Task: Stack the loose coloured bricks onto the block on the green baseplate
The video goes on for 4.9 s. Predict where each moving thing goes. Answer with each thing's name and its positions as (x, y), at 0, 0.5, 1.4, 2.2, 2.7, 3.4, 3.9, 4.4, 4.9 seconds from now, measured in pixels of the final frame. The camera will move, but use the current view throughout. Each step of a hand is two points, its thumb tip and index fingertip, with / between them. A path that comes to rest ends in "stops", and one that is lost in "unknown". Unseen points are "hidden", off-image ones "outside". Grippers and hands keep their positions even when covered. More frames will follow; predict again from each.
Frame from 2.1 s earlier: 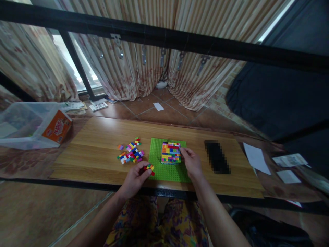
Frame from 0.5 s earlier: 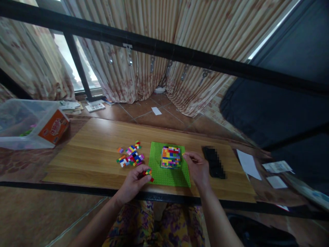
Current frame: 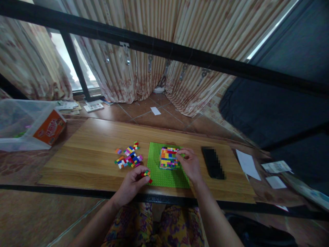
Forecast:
right hand: (177, 155)/(176, 154) (176, 155)/(178, 151) (160, 172)/(159, 170) (153, 176)/(151, 177) (179, 156)/(177, 156) (175, 155)/(175, 154) (175, 154)/(175, 153) unknown

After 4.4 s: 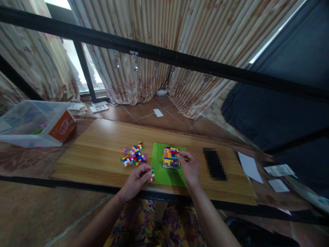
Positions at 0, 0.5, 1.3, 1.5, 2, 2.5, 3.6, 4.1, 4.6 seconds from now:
small green brick: hidden hidden (158, 173) (171, 163) (177, 153) (178, 153) hidden hidden hidden

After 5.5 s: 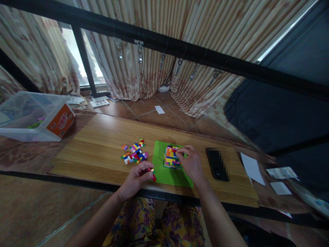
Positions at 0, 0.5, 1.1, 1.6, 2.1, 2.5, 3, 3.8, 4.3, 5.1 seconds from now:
small white brick: hidden hidden hidden hidden (165, 166) (175, 152) (176, 152) hidden hidden hidden
right hand: (178, 152)/(176, 154) (178, 153)/(176, 154) (173, 161)/(170, 160) (155, 174)/(153, 174) (166, 168)/(163, 168) (177, 153)/(174, 155) (178, 153)/(174, 154) (178, 156)/(172, 153) (175, 161)/(171, 156) (158, 171)/(156, 173)

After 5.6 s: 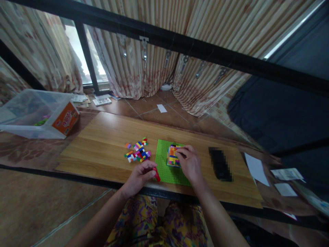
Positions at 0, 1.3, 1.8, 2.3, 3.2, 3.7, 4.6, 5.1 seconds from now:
long red brick: (156, 174) (159, 173) (181, 164) (183, 153) (183, 152) (181, 150) (181, 154) (181, 154)
left hand: (157, 173)/(157, 168) (159, 172)/(157, 169) (179, 166)/(177, 163) (178, 156)/(182, 154) (178, 159)/(179, 152) (176, 160)/(178, 151) (168, 166)/(167, 149) (159, 175)/(163, 159)
right hand: (177, 152)/(175, 153) (184, 155)/(180, 148) (186, 169)/(182, 167) (190, 155)/(186, 156) (187, 152)/(186, 151) (186, 150)/(185, 151) (195, 158)/(188, 160) (192, 167)/(189, 167)

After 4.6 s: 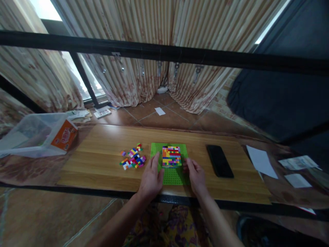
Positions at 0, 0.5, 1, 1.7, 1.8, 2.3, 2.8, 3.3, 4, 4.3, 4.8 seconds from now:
small pink brick: hidden hidden hidden hidden hidden (152, 192) (144, 178) (144, 177) (143, 174) (153, 160) (167, 151)
left hand: (162, 169)/(160, 153) (154, 179)/(156, 163) (120, 177)/(122, 166) (139, 184)/(139, 190) (142, 186)/(142, 192) (153, 192)/(149, 202) (146, 180)/(144, 179) (145, 181)/(143, 180) (144, 176)/(144, 174) (155, 162)/(156, 161) (167, 153)/(170, 153)
right hand: (188, 159)/(183, 160) (185, 168)/(184, 168) (142, 170)/(139, 167) (142, 186)/(139, 190) (144, 188)/(141, 192) (153, 192)/(151, 197) (170, 157)/(168, 158) (170, 154)/(168, 157) (170, 159)/(166, 157) (174, 159)/(171, 153) (182, 164)/(177, 161)

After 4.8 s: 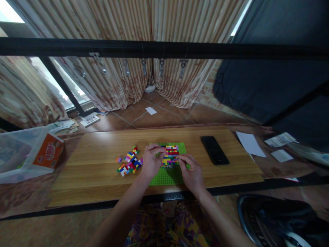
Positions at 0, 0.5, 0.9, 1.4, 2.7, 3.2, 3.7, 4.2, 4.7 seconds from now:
small purple brick: (120, 160) (120, 160) (120, 160) (120, 160) (151, 186) (161, 197) (171, 189) (183, 175) (179, 157)
small orange brick: (117, 159) (117, 159) (117, 159) (117, 159) (148, 185) (158, 195) (165, 192) (157, 186) hidden
left hand: (164, 152)/(167, 152) (163, 152)/(165, 150) (163, 153)/(165, 150) (161, 155)/(162, 152) (150, 188)/(150, 183) (163, 201)/(161, 195) (169, 196)/(168, 192) (161, 188)/(161, 188) (161, 188)/(159, 191)
right hand: (181, 160)/(176, 158) (172, 148)/(172, 142) (168, 150)/(168, 142) (168, 149)/(170, 142) (161, 185)/(159, 177) (161, 195)/(158, 192) (172, 186)/(170, 184) (181, 176)/(181, 172) (181, 158)/(178, 155)

